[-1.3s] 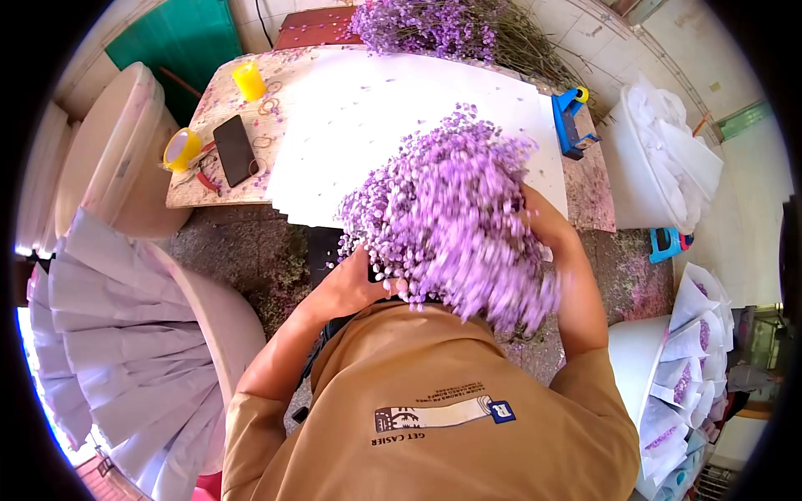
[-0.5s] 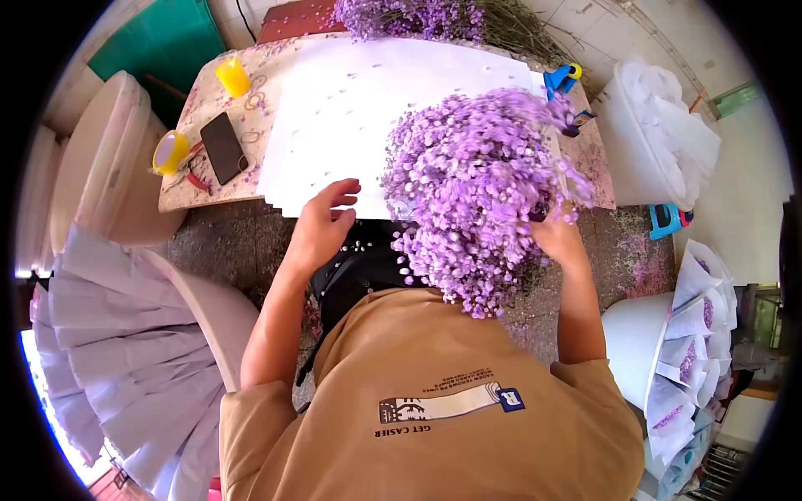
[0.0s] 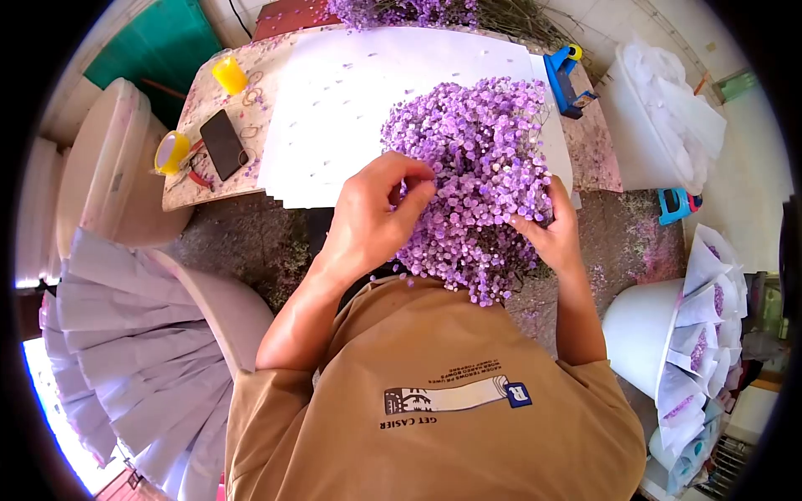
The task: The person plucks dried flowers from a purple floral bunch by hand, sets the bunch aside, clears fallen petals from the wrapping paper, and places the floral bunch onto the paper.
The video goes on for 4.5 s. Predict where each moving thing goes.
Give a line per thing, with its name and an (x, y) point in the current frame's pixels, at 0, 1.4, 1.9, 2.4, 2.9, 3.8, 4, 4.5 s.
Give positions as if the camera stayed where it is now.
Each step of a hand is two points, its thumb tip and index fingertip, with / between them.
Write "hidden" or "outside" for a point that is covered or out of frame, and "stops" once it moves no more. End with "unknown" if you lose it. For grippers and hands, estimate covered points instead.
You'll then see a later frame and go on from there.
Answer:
left hand: (427, 188)/(427, 177) (429, 195)/(433, 184) (406, 159)/(410, 162) (437, 162)/(431, 158) (430, 146)/(429, 135) (474, 146)/(466, 140) (487, 158)/(484, 157) (463, 163)/(463, 159)
right hand: (508, 216)/(530, 170) (500, 214)/(521, 170) (502, 214)/(524, 170) (503, 215)/(523, 170) (504, 215)/(522, 169) (502, 217)/(523, 172) (510, 218)/(526, 175) (528, 210)/(528, 178)

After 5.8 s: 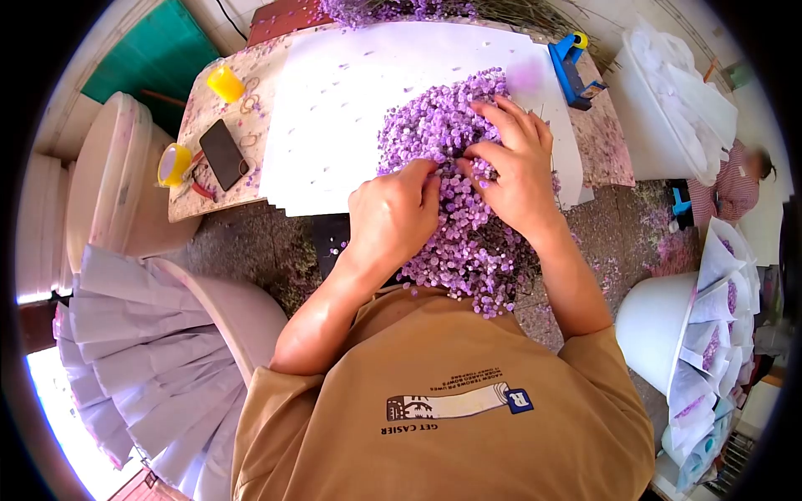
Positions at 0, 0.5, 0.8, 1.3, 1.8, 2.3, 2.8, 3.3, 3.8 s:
left hand: (434, 182)/(431, 170) (430, 167)/(436, 162) (459, 173)/(460, 174) (443, 159)/(449, 165) (455, 168)/(453, 162) (444, 163)/(442, 162) (430, 150)/(439, 159) (453, 140)/(445, 134) (446, 126)/(436, 128)
right hand: (468, 166)/(479, 155) (474, 167)/(478, 159) (482, 172)/(484, 159) (484, 161)/(491, 155) (492, 153)/(499, 149) (495, 150)/(507, 144) (491, 141)/(506, 133) (501, 141)/(514, 135) (506, 145)/(519, 137)

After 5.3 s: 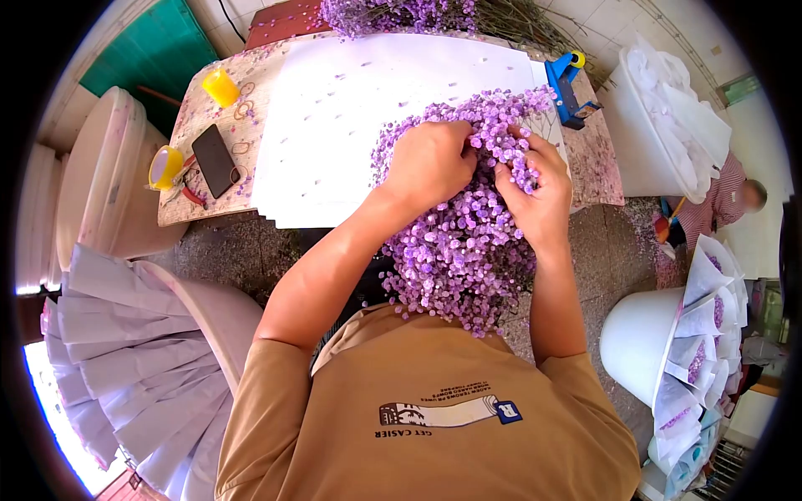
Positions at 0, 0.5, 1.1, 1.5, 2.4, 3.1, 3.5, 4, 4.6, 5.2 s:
left hand: (473, 152)/(461, 144) (341, 206)/(331, 202) (417, 195)/(420, 183) (434, 157)/(436, 152) (423, 103)/(423, 105) (393, 121)/(396, 126) (427, 123)/(429, 121) (413, 108)/(417, 111) (423, 187)/(424, 172) (414, 140)/(421, 151)

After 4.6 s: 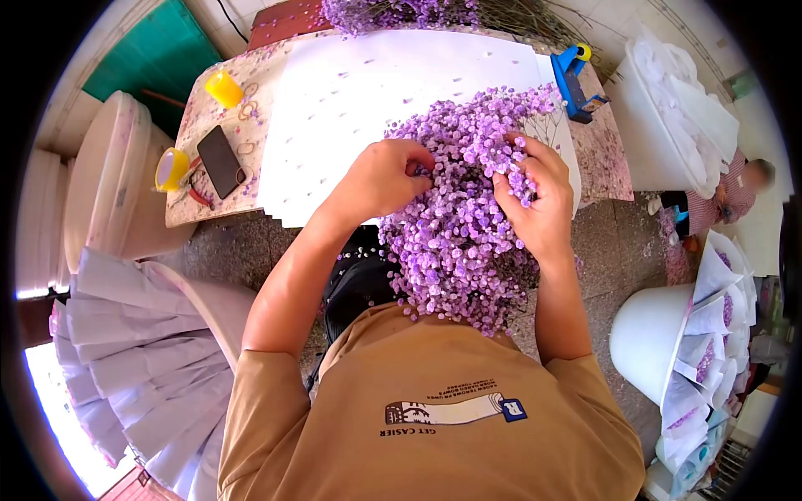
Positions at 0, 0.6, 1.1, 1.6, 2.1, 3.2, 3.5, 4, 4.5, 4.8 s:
bunch of purple baby's breath flowers: (457, 204) (457, 204) (459, 203) (462, 204) (464, 203) (484, 211) (506, 174) (443, 209) (452, 195) (451, 192)
left hand: (427, 185)/(429, 170) (417, 138)/(425, 149) (440, 162)/(442, 154) (429, 192)/(435, 197) (424, 233)/(440, 224) (440, 256)/(442, 215) (391, 169)/(398, 141) (414, 274)/(431, 252) (398, 261)/(416, 249) (373, 232)/(378, 215)
right hand: (501, 181)/(515, 175) (500, 181)/(514, 175) (501, 181)/(514, 172) (500, 176)/(515, 171) (498, 182)/(512, 175) (543, 249)/(543, 183) (563, 244)/(595, 167) (497, 236)/(519, 182) (436, 242)/(431, 220) (434, 239)/(421, 225)

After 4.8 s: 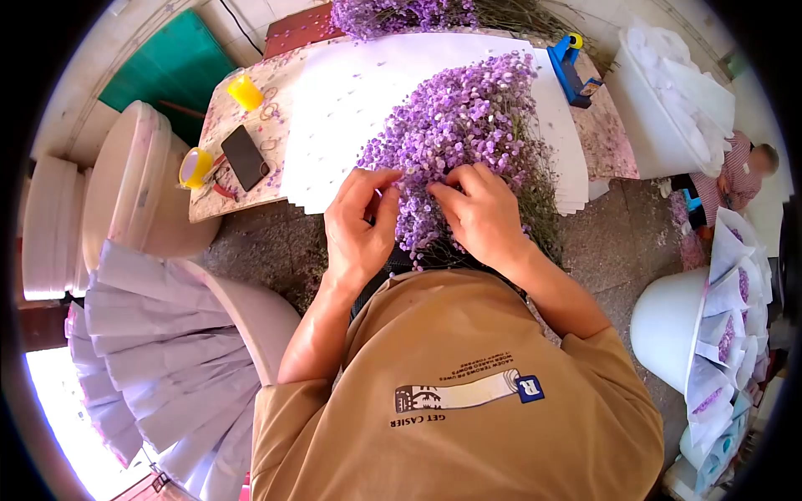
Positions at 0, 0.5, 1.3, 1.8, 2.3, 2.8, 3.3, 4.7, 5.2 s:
left hand: (394, 192)/(397, 177) (379, 173)/(380, 172) (428, 173)/(423, 171) (425, 155)/(415, 155) (454, 186)/(468, 179) (455, 164)/(453, 149) (456, 151)/(459, 138) (488, 166)/(498, 156) (467, 152)/(462, 136)
right hand: (449, 204)/(437, 191) (446, 202)/(436, 190) (444, 203)/(438, 192) (470, 159)/(475, 134) (493, 136)/(501, 128) (516, 127)/(518, 126) (510, 129)/(513, 127) (507, 134)/(508, 132) (508, 136)/(509, 133)

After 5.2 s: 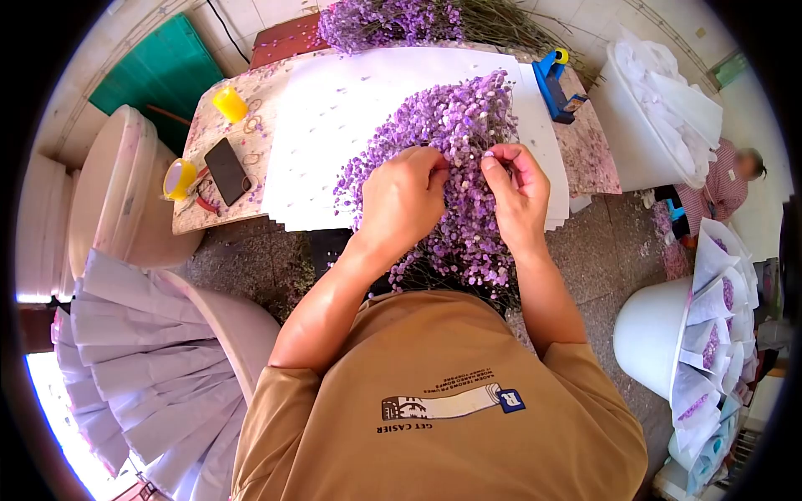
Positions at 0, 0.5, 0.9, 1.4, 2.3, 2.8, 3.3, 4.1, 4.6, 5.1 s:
left hand: (445, 175)/(440, 159) (437, 172)/(435, 168) (455, 191)/(460, 182) (444, 182)/(447, 186) (448, 207)/(448, 202) (438, 189)/(443, 178) (440, 172)/(433, 162) (436, 180)/(436, 167) (429, 173)/(429, 160) (435, 157)/(439, 146)
right hand: (486, 160)/(488, 157) (489, 159)/(491, 155) (486, 161)/(489, 156) (487, 158)/(489, 153) (478, 178)/(481, 159) (509, 148)/(511, 141) (498, 152)/(500, 146) stops

